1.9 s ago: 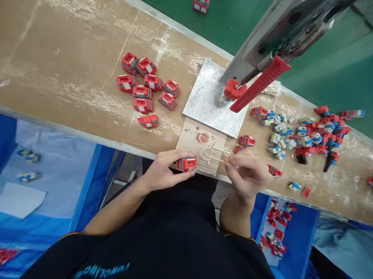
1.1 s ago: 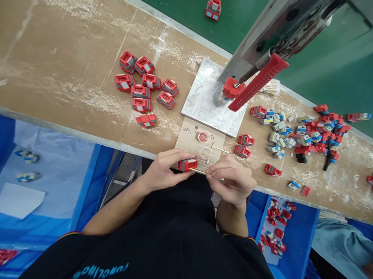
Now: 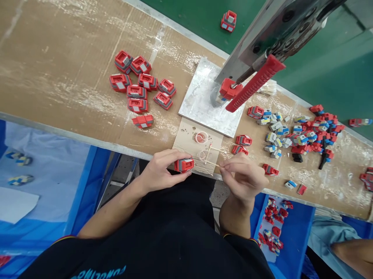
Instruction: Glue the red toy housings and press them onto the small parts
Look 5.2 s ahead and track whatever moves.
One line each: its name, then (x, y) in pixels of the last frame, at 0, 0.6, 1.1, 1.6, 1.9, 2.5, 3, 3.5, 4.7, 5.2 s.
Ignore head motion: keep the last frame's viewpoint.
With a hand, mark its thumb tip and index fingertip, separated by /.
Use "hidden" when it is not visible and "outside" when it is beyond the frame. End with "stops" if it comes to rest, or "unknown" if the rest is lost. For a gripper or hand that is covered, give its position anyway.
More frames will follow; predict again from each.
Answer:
red toy housing: (184, 164) (185, 165) (181, 165) (171, 157) (176, 157) (196, 170) (193, 170) (199, 164) (169, 115) (162, 112)
red toy housing: (228, 21) (228, 21) (228, 21) (228, 21) (228, 21) (228, 21) (228, 21) (228, 21) (301, 78) (263, 137)
small white, blue and yellow toy part: (270, 149) (270, 149) (270, 149) (270, 149) (271, 146) (238, 192) (218, 178) (209, 176) (168, 126) (168, 127)
thin wooden glue swab: (210, 163) (200, 171) (217, 158) (211, 157) stops
left hand: (190, 169)/(193, 159) (190, 170)/(193, 161) (187, 169)/(191, 160) (176, 163)/(175, 151) (179, 163)/(179, 149) (204, 180)/(201, 164) (199, 183)/(196, 166) (194, 170)/(203, 168) (176, 133)/(167, 111) (178, 133)/(163, 108)
right hand: (219, 164)/(221, 171) (207, 172)/(206, 182) (222, 159)/(222, 164) (271, 162)/(272, 159) (270, 150)/(267, 144) (227, 208)/(236, 187) (210, 191)/(219, 179) (194, 183)/(209, 172) (286, 88)/(287, 85) (254, 133)/(256, 127)

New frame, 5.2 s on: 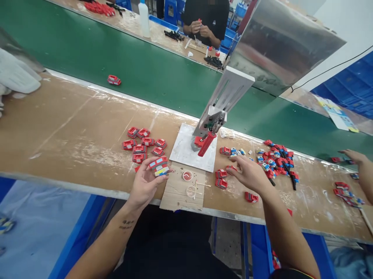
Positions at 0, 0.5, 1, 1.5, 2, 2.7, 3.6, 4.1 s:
red toy housing: (158, 163) (184, 135) (190, 135) (194, 153) (193, 134) (201, 140) stops
small white, blue and yellow toy part: (161, 171) (186, 143) (190, 143) (195, 164) (194, 142) hidden hidden hidden
assembled red toy with white and blue part: (199, 143) (199, 143) (199, 143) (229, 148) hidden hidden (259, 139) (259, 139)
red press lever: (206, 144) (208, 143) (249, 70) (243, 82) (243, 82) (243, 116) (210, 152) (209, 152)
left hand: (168, 175)/(158, 159) (190, 150)/(188, 133) (192, 150)/(191, 133) (200, 171)/(194, 153) (196, 141)/(190, 133) (201, 147)/(198, 139) stops
right hand: (225, 166)/(226, 162) (196, 167)/(196, 155) (279, 94)/(284, 52) (227, 147)/(221, 146) unknown

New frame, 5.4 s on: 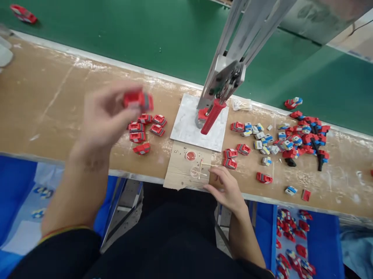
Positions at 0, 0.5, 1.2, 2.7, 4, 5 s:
red toy housing: (138, 102) (158, 182) (154, 182) (166, 189) (166, 184) (168, 183)
thin wooden glue swab: (200, 173) (195, 170) (193, 172) (185, 184) (182, 188) (183, 189)
left hand: (152, 101)/(144, 81) (172, 190)/(168, 173) (175, 186)/(173, 166) (185, 194)/(182, 182) (185, 193)/(183, 180) (185, 189)/(183, 181)
right hand: (205, 181)/(207, 173) (194, 174)/(189, 177) (193, 174)/(188, 177) (190, 184)/(191, 191) (187, 189)/(189, 195) (186, 189)/(189, 196)

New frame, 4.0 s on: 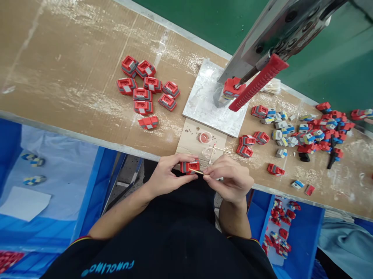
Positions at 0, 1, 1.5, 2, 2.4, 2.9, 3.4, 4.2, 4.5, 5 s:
red toy housing: (189, 166) (190, 165) (189, 166) (189, 165) (188, 164) (189, 167) (184, 163) (179, 161) (207, 165) (203, 168)
small white, blue and yellow toy part: (282, 153) (282, 153) (282, 153) (282, 153) (282, 153) (282, 153) (282, 153) (296, 156) (274, 186) (236, 180)
thin wooden glue swab: (199, 172) (200, 173) (200, 173) (208, 171) (214, 155) (205, 165) (218, 155) (213, 156) stops
left hand: (198, 177)/(197, 163) (197, 172)/(197, 164) (198, 173)/(197, 166) (197, 172)/(197, 165) (196, 171)/(196, 162) (197, 173)/(198, 163) (192, 170)/(192, 161) (185, 165)/(181, 156) (212, 177)/(210, 161) (207, 179)/(213, 163)
right hand: (205, 173)/(210, 180) (204, 174)/(208, 182) (205, 174)/(209, 183) (218, 171)/(223, 178) (216, 156)/(216, 161) (210, 167)/(213, 175) (219, 159)/(222, 163) (278, 152)/(282, 147) (255, 192)/(264, 173) (223, 178)/(232, 172)

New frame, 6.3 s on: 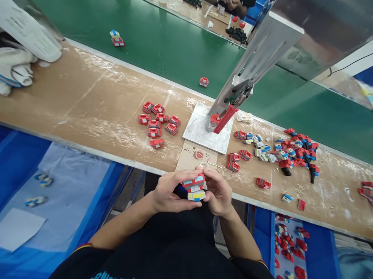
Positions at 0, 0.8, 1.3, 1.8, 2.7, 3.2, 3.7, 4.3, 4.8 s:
red toy housing: (215, 119) (215, 119) (215, 119) (218, 119) hidden hidden (293, 123) stops
red toy housing: (194, 182) (174, 153) (177, 156) (171, 155) (172, 137) (211, 116) (217, 119) stops
red toy housing: (203, 81) (203, 81) (203, 81) hidden hidden (297, 94) (248, 141) (221, 140) (186, 175)
small white, blue and yellow toy part: (196, 195) (175, 163) (180, 163) (175, 163) (182, 140) (218, 121) hidden hidden hidden
red press lever: (226, 119) (226, 119) (298, 73) (301, 25) (301, 25) (301, 25) (243, 121) (228, 118) (227, 119)
left hand: (202, 207)/(200, 177) (184, 173)/(181, 148) (182, 173)/(181, 152) (176, 171)/(171, 152) (179, 149)/(171, 136) (215, 122)/(210, 114) (217, 127)/(215, 118) (219, 127)/(217, 120) unknown
right hand: (204, 200)/(200, 171) (222, 148)/(223, 138) (273, 131)/(308, 61) (212, 126)/(218, 120) (236, 91)/(240, 85) (311, 66)/(295, 75) (245, 139)/(235, 115) (211, 136)/(210, 136) (183, 189)/(193, 177)

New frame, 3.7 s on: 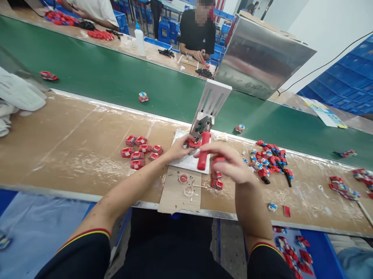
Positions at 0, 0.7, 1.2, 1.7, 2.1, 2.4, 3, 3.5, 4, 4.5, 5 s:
red toy housing: (219, 162) (201, 162) (176, 205) (160, 192) (162, 191) (165, 194) (166, 196) (173, 204) stops
thin wooden glue swab: (192, 193) (192, 193) (192, 193) (192, 193) (192, 193) (190, 191) (190, 190) (179, 200) (193, 191) (191, 189) (176, 199)
right hand: (209, 164)/(197, 147) (188, 162)/(188, 161) (166, 220)/(178, 204) (197, 203)/(204, 189) (196, 197)/(196, 193) (191, 191)/(188, 194) (193, 191)/(190, 193) (184, 200)/(184, 203) (195, 191)/(195, 194) (194, 189)/(193, 193) (181, 198)/(180, 203)

